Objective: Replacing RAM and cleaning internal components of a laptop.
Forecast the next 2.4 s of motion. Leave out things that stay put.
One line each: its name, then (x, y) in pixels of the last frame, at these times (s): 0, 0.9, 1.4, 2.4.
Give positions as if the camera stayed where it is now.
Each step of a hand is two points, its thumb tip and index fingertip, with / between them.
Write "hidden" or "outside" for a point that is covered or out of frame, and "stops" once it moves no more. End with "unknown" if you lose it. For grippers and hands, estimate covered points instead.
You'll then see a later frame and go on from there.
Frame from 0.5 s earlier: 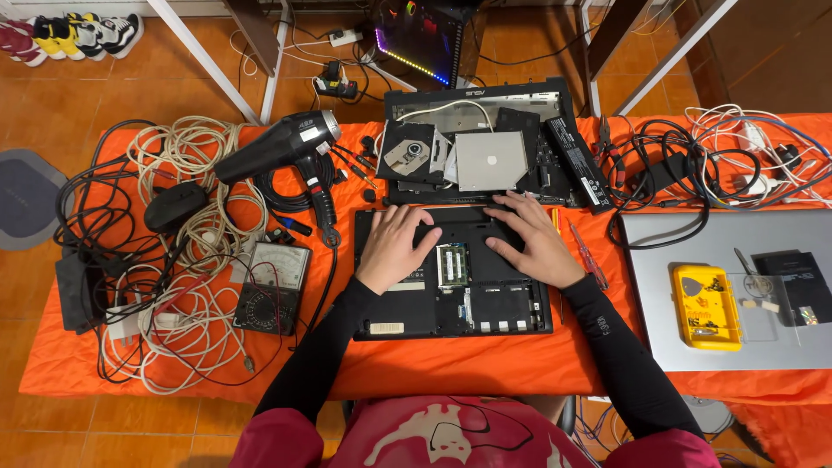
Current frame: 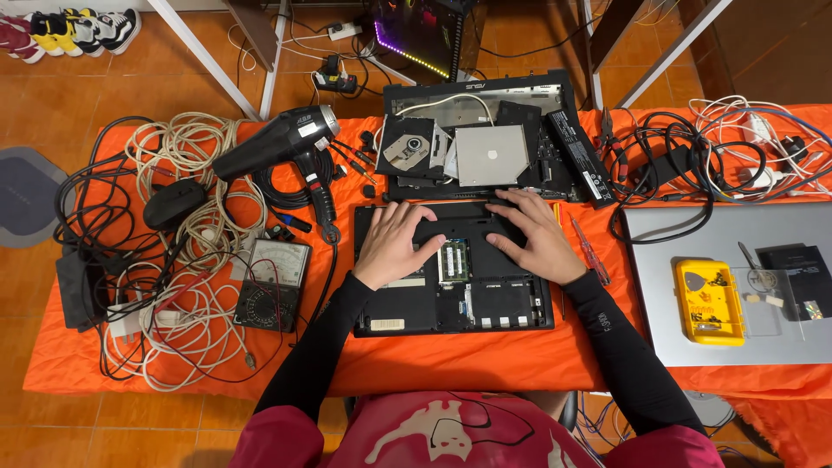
right hand: (490, 238)/(489, 208) (514, 211)/(514, 193) stops

